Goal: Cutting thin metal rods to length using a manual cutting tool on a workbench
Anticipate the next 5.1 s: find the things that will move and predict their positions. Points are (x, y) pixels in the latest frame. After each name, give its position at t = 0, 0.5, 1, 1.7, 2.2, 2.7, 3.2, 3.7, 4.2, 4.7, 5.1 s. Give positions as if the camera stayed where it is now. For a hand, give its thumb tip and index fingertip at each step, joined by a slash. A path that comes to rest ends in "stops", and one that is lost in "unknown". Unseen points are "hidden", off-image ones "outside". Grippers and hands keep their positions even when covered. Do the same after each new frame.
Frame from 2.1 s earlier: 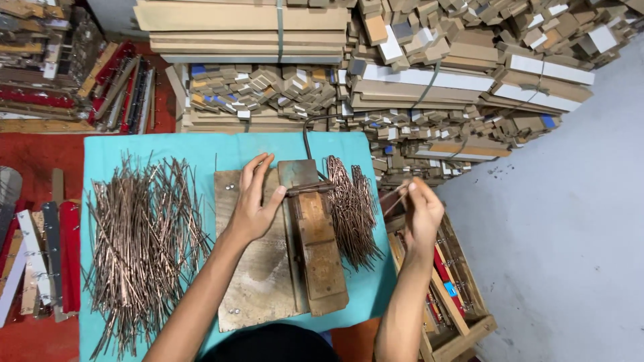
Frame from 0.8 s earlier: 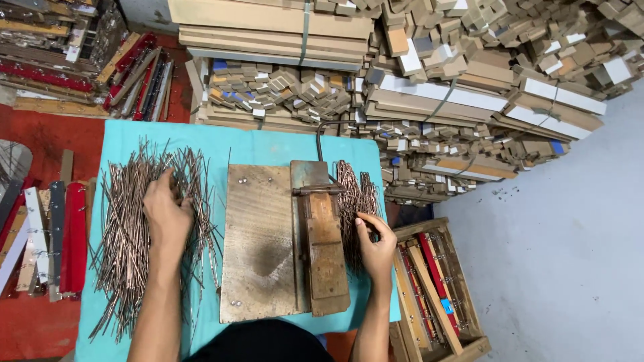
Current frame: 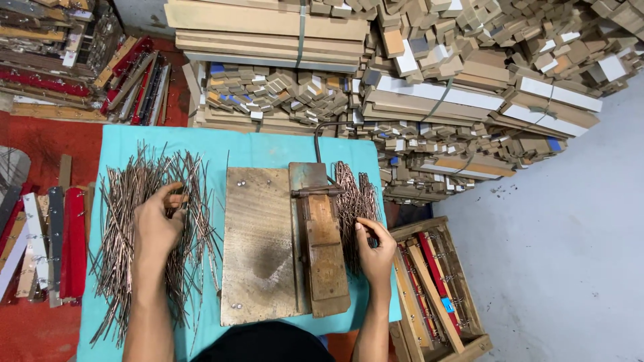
pair of thin copper rods: hidden (191, 164) (229, 157) (197, 163) (252, 163) (247, 131) (293, 125) (290, 136) (293, 142) (298, 127) (299, 127)
left hand: (178, 219)/(180, 185) (188, 184)/(186, 163) (233, 171)/(235, 156) (229, 178)/(189, 146) (257, 184)/(257, 165) (263, 159)/(251, 130) (306, 148)/(290, 116) (300, 150)/(279, 121) (300, 152)/(283, 124) (306, 149)/(297, 116) (311, 151)/(302, 119)
right hand: (359, 225)/(356, 219) (359, 224)/(355, 218) (349, 225)/(350, 212) (306, 241)/(325, 206) (305, 239)/(321, 205) (301, 242)/(322, 207) stops

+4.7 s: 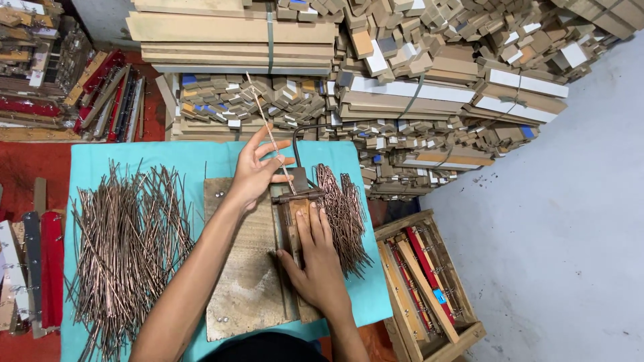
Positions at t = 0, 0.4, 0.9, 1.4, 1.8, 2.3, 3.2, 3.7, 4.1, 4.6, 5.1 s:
pair of thin copper rods: (272, 135) (275, 134) (283, 133) (293, 153) (289, 161) (291, 163) (294, 166) (299, 182) stops
left hand: (282, 157)/(270, 124) (286, 158)/(276, 126) (290, 156)/(280, 124) (298, 179)/(291, 149) (298, 188)/(295, 160) (294, 176)/(292, 155) (297, 182)/(291, 153) (300, 192)/(300, 166) (300, 193)/(299, 165) (298, 184)/(300, 163) (298, 185)/(303, 165)
right hand: (280, 251)/(300, 212) (280, 251)/(299, 214) (281, 251)/(299, 216) (287, 249)/(308, 210) (287, 246)/(300, 217) (285, 244)/(303, 208) (288, 246)/(307, 214) (299, 244)/(306, 236) (303, 243)/(307, 235) (308, 242)/(313, 230) (310, 251)/(308, 245)

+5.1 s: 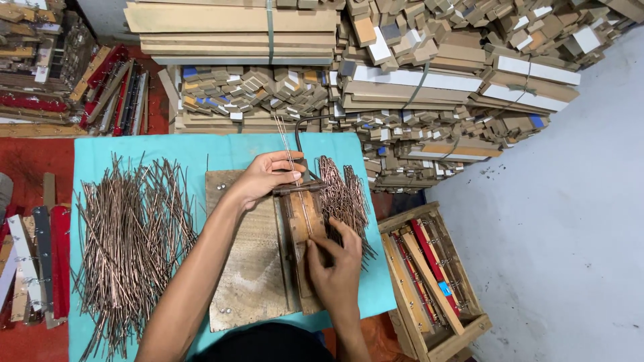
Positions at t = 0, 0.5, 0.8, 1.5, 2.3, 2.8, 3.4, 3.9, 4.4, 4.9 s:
pair of thin copper rods: (295, 176) (295, 177) (294, 177) (294, 178) (297, 177) (299, 179) (301, 221) stops
L-shaped metal lever handle: (297, 136) (297, 136) (297, 136) (297, 136) (299, 134) (298, 109) (301, 106) (334, 78) (363, 283) (379, 234)
left hand: (300, 176)/(304, 157) (300, 181)/(304, 160) (300, 180)/(304, 159) (299, 183)/(304, 162) (302, 186)/(304, 158) (301, 186)/(287, 135) (286, 144)/(271, 121) (291, 149)/(283, 136) (290, 150)/(284, 140) (290, 150)/(286, 144)
right hand: (312, 243)/(310, 236) (307, 250)/(314, 236) (304, 249)/(311, 239) (324, 236)/(328, 227) (311, 141)/(314, 150) (297, 144)/(299, 152) (301, 140)/(304, 148) (321, 104)/(312, 101) (338, 260)/(351, 247) (355, 185)/(348, 178)

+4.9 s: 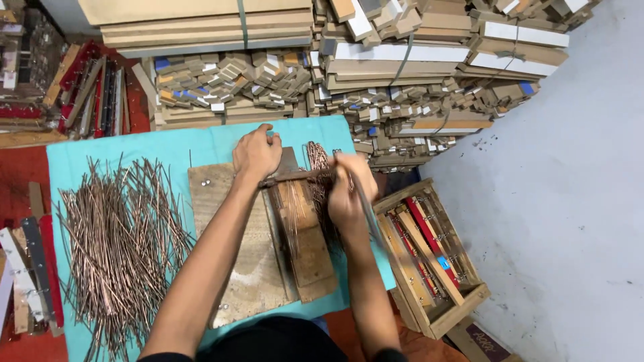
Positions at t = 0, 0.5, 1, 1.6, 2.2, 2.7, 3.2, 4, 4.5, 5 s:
pair of thin copper rods: (293, 213) (293, 213) (293, 213) (293, 213) (293, 206) (291, 202) (306, 123) (311, 170) (333, 183) hidden
L-shaped metal lever handle: (370, 216) (295, 65) (279, 105) (281, 125) stops
left hand: (275, 136)/(271, 131) (275, 138)/(274, 132) (275, 135)/(278, 131) (275, 137)/(279, 131) (276, 137)/(280, 130) (275, 137)/(279, 131) (278, 138)/(281, 132) (278, 139)/(281, 133) (258, 139)/(263, 124) (168, 201)/(139, 184)
right hand: (342, 168)/(334, 161) (310, 125)/(288, 127) (301, 126)/(296, 156) (295, 160)/(282, 153) (290, 172)/(277, 161) (286, 169)/(285, 155) (334, 107)/(341, 104) (321, 186)/(322, 173) (336, 184)/(337, 180) (328, 200)/(327, 197)

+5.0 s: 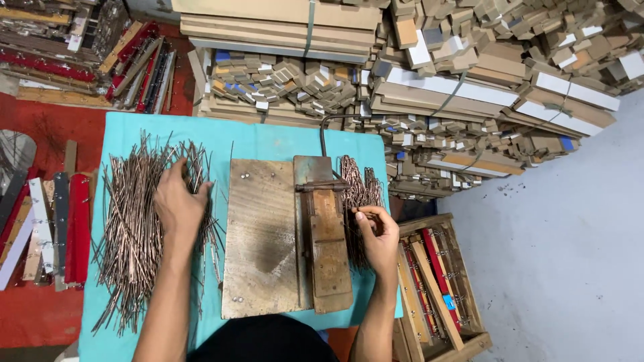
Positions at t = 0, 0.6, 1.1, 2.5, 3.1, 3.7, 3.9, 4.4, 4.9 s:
pair of thin copper rods: hidden hidden (214, 162) (190, 171) (188, 165) (149, 164) (83, 178) (164, 155) (165, 170)
left hand: (205, 184)/(184, 162) (203, 191)/(183, 157) (211, 180)/(212, 162) (189, 170)/(202, 164) (186, 175)/(193, 152) (142, 160)/(147, 142) (87, 172)/(82, 152) (166, 165)/(165, 136) (141, 177)/(121, 155)
right hand: (358, 214)/(357, 210) (359, 223)/(359, 219) (354, 221)/(353, 217) (349, 223)/(348, 218) (347, 224)/(347, 220) (350, 227)/(349, 223) (349, 225)/(347, 222) stops

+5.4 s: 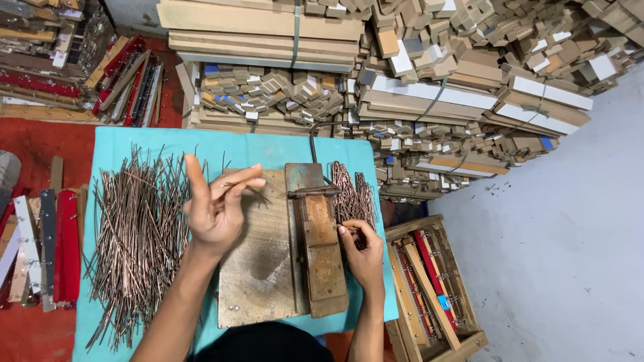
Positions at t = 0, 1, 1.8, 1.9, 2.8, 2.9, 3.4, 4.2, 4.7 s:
pair of thin copper rods: (233, 185) (254, 167) (273, 144) (277, 142) (288, 135) (291, 138) (309, 159) (313, 177) (314, 179)
left hand: (239, 186)/(194, 154) (261, 181)/(263, 148) (276, 149)/(266, 112) (281, 147)/(272, 112) (300, 155)/(293, 124) (302, 155)/(296, 125) (318, 176)/(309, 147) (318, 184)/(318, 164) (319, 188)/(318, 157)
right hand: (343, 229)/(341, 225) (343, 229)/(342, 226) (347, 221)/(348, 208) (348, 217)/(350, 206) (345, 210)/(347, 199) stops

